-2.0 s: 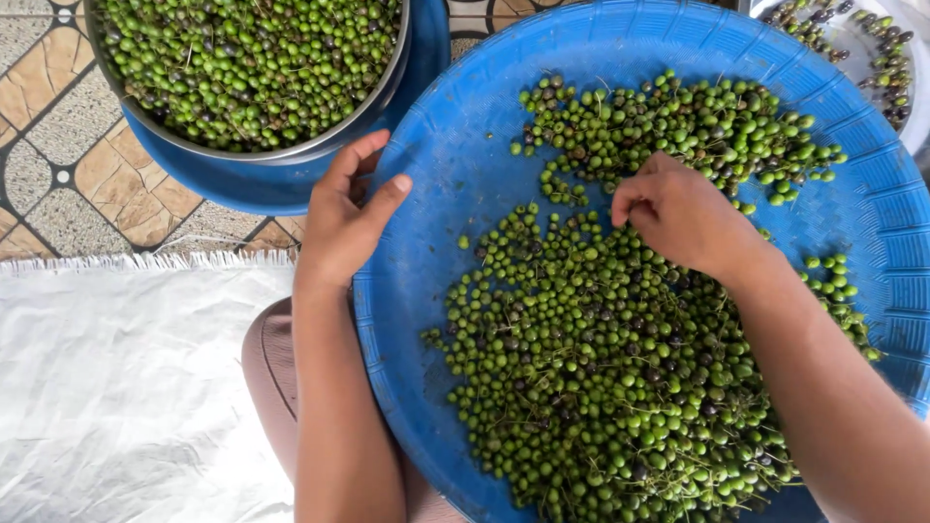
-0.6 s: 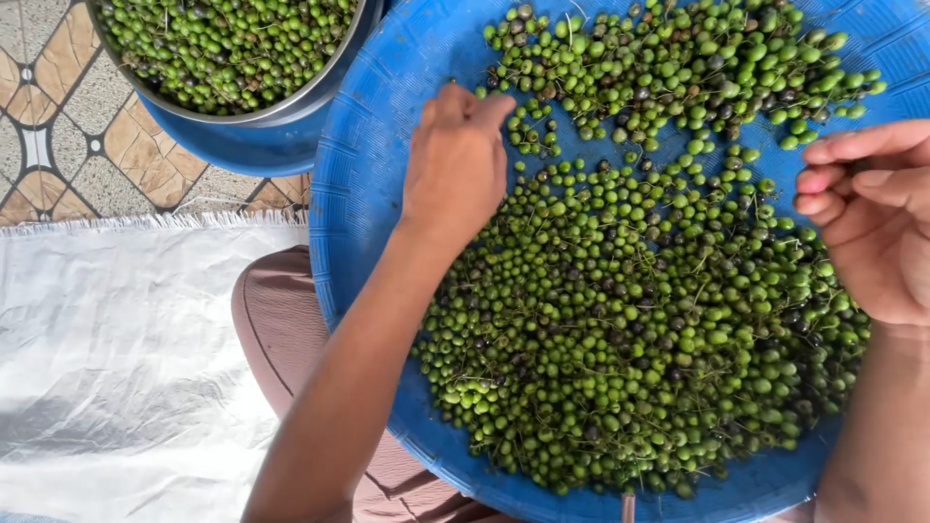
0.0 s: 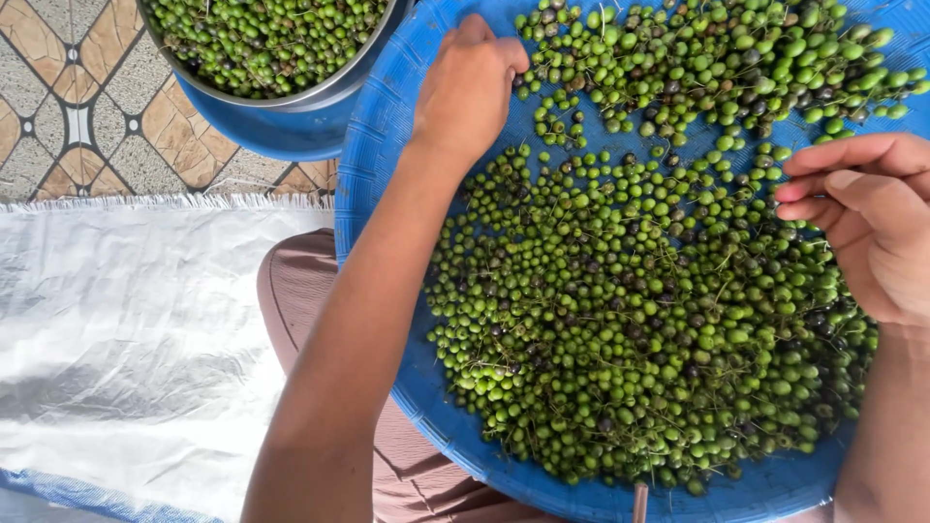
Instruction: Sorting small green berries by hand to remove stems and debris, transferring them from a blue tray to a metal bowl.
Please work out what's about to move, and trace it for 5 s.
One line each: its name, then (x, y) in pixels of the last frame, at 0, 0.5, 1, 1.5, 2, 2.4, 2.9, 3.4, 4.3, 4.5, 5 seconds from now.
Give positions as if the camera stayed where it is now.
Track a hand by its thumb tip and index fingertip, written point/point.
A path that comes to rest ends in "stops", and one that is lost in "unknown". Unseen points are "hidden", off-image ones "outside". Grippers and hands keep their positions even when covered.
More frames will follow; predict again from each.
left hand: (510, 63)/(523, 59) (500, 130)/(506, 114) (540, 109)/(564, 81) (576, 86)/(562, 94) (690, 136)/(680, 142) (584, 66)/(561, 84) (517, 90)/(528, 103) (532, 102)/(542, 108) (515, 55)/(519, 88) (517, 40)/(537, 51) (542, 72)/(547, 75)
right hand: (830, 174)/(803, 159) (800, 167)/(771, 157) (795, 166)/(764, 161) (792, 168)/(764, 163) (783, 154)/(719, 146) (760, 152)/(694, 158) (749, 157)/(697, 159) (740, 158)/(696, 160) (751, 147)/(684, 154) stops

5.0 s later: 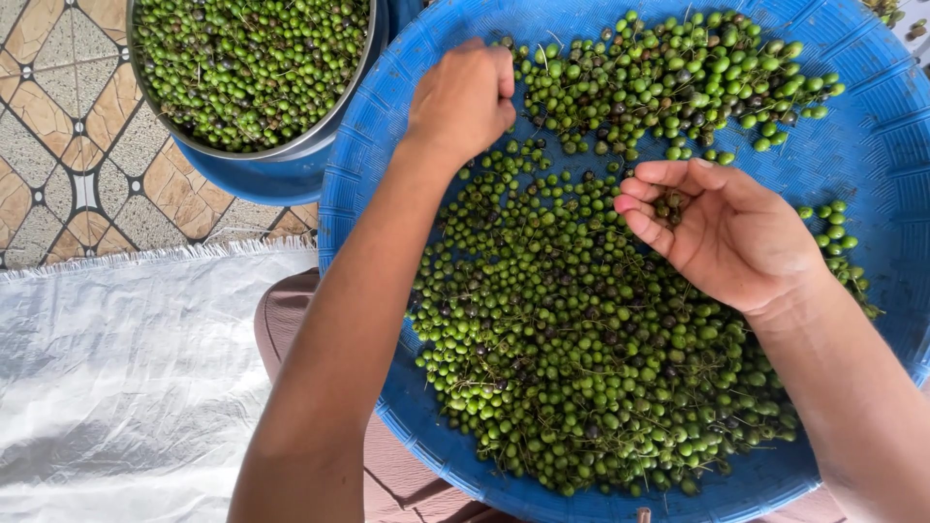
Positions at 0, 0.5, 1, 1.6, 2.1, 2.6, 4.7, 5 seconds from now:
handful of brownish berries and stems: (670, 208) (669, 210) (667, 210) (655, 210) (682, 197) (684, 195) (691, 189) (696, 188)
left hand: (500, 108)/(503, 110) (509, 111)/(508, 109) (511, 105)/(518, 99) (617, 136)/(610, 142) (540, 137)/(547, 146) (564, 125)/(566, 126) (391, 257)/(305, 207) (527, 186)/(547, 138)
right hand: (692, 165)/(640, 174) (687, 170)/(641, 177) (687, 169)/(641, 177) (684, 169)/(623, 171) (716, 157)/(662, 156) (717, 155)/(665, 155) (728, 149)/(670, 152) (731, 147)/(676, 149)

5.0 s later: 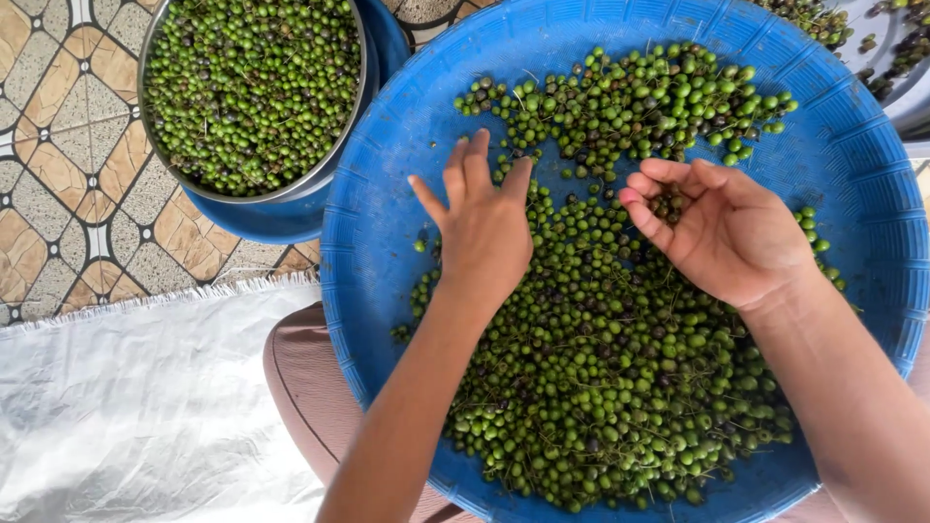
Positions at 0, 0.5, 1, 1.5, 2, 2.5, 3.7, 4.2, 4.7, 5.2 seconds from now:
left hand: (511, 211)/(525, 166) (488, 189)/(525, 167) (545, 165)/(553, 164) (575, 169)/(563, 173) (517, 133)/(550, 110) (492, 174)/(526, 179) (515, 137)/(543, 120) (479, 146)/(510, 133) (506, 163)/(525, 163) (538, 128)/(564, 121)
right hand: (696, 164)/(646, 168) (698, 168)/(649, 170) (696, 169)/(651, 169) (698, 168)/(650, 171) (695, 165)/(639, 171) (695, 166)/(643, 170) (686, 168)/(628, 177) stops

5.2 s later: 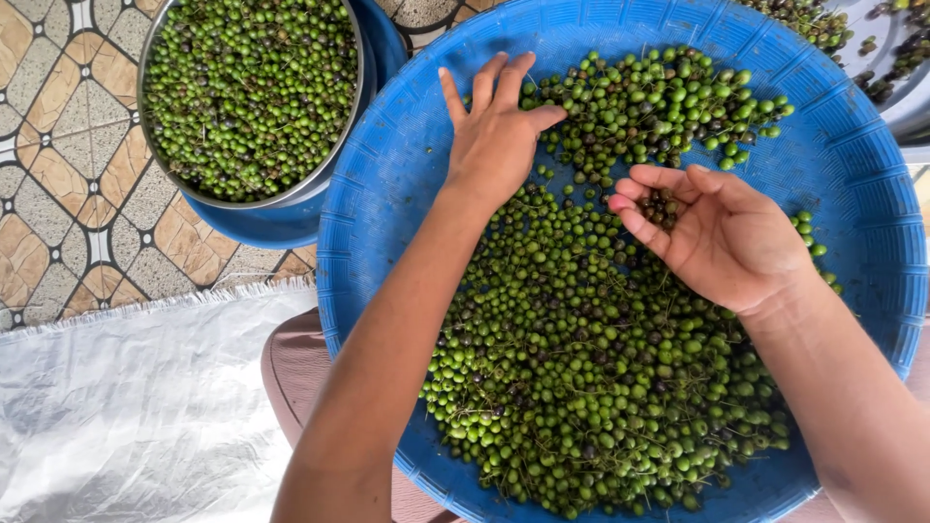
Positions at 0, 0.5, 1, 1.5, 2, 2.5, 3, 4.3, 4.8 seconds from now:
handful of brownish berries and stems: (657, 209) (660, 208) (660, 206) (666, 206) (666, 204) (677, 198) (687, 193) (687, 194) (698, 189)
left hand: (535, 128)/(561, 121) (533, 132)/(520, 136) (484, 71)/(500, 52) (486, 108)/(483, 116) (507, 132)/(513, 129) (509, 142)/(531, 127) (538, 115)/(538, 119) (596, 165)/(574, 163) (563, 179)/(588, 158)
right hand: (692, 165)/(632, 175) (694, 167)/(636, 174) (695, 165)/(639, 174) (699, 168)/(648, 176) (697, 165)/(645, 173) (710, 165)/(663, 165) (719, 159)/(677, 159) (718, 162)/(674, 161) (734, 147)/(703, 158)

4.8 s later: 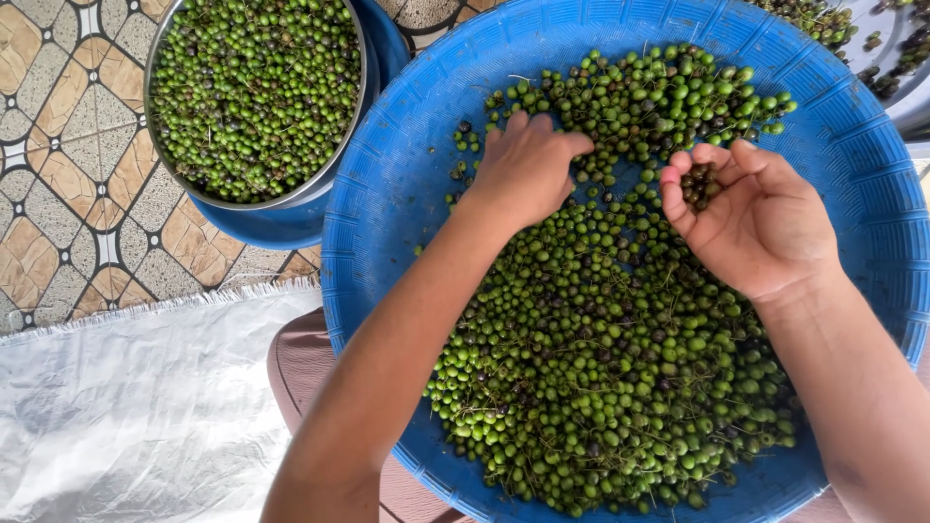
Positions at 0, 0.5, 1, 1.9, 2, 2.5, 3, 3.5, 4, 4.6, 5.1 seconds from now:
handful of brownish berries and stems: (699, 186) (708, 183) (709, 183) (706, 181) (707, 180) (697, 181) (723, 170) (727, 166) (741, 164) (768, 160) (803, 150)
left hand: (564, 177)/(589, 156) (562, 196)/(586, 201) (558, 138)/(553, 143) (584, 154)/(568, 148) (577, 146)/(569, 147) (603, 155)/(597, 163) (615, 175)/(601, 170) (644, 132)/(663, 129) (592, 193)/(587, 188) (613, 218)/(609, 207) (574, 177)/(589, 190)
right hand: (735, 143)/(704, 154) (737, 145)/(713, 153) (739, 144)/(712, 151) (731, 144)/(707, 150) (735, 142)/(707, 147) (730, 140)/(681, 144) (757, 130)/(713, 129) (764, 130)/(731, 130) (784, 128)/(735, 124) (805, 129)/(767, 117) (849, 119)/(808, 106)

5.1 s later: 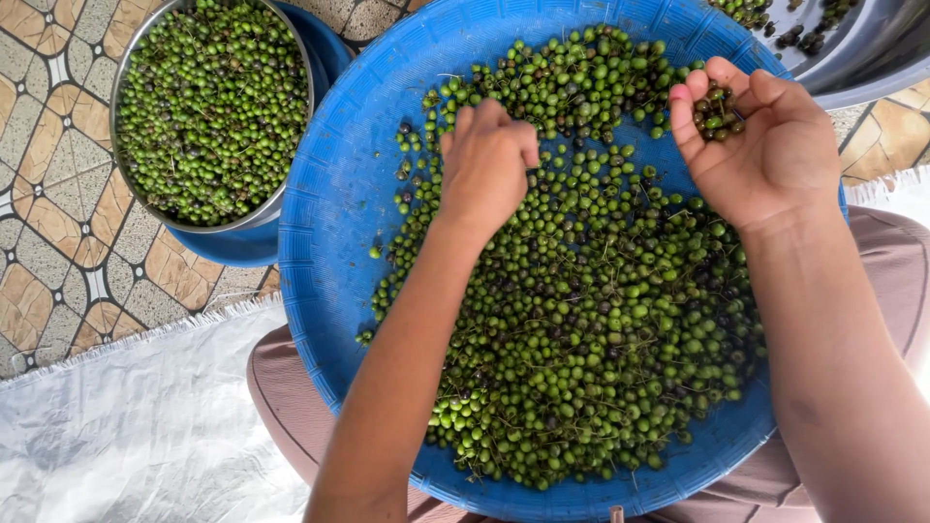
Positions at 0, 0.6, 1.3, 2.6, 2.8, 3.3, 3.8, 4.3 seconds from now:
handful of brownish berries and stems: (716, 113) (712, 116) (714, 120) (681, 133) (665, 140) (720, 119) (680, 130) (678, 133)
left hand: (516, 165)/(531, 176) (543, 144)/(560, 132) (557, 111)/(549, 113) (586, 134)/(587, 126) (609, 120)/(618, 114) (599, 126)/(609, 111) (564, 138)/(563, 150) (569, 137)/(562, 144)
right hand: (752, 79)/(715, 71) (747, 81)/(712, 72) (749, 86)/(712, 75) (714, 91)/(670, 91) (699, 100)/(679, 107) (748, 89)/(709, 77) (712, 93)/(665, 93) (712, 93)/(666, 94)

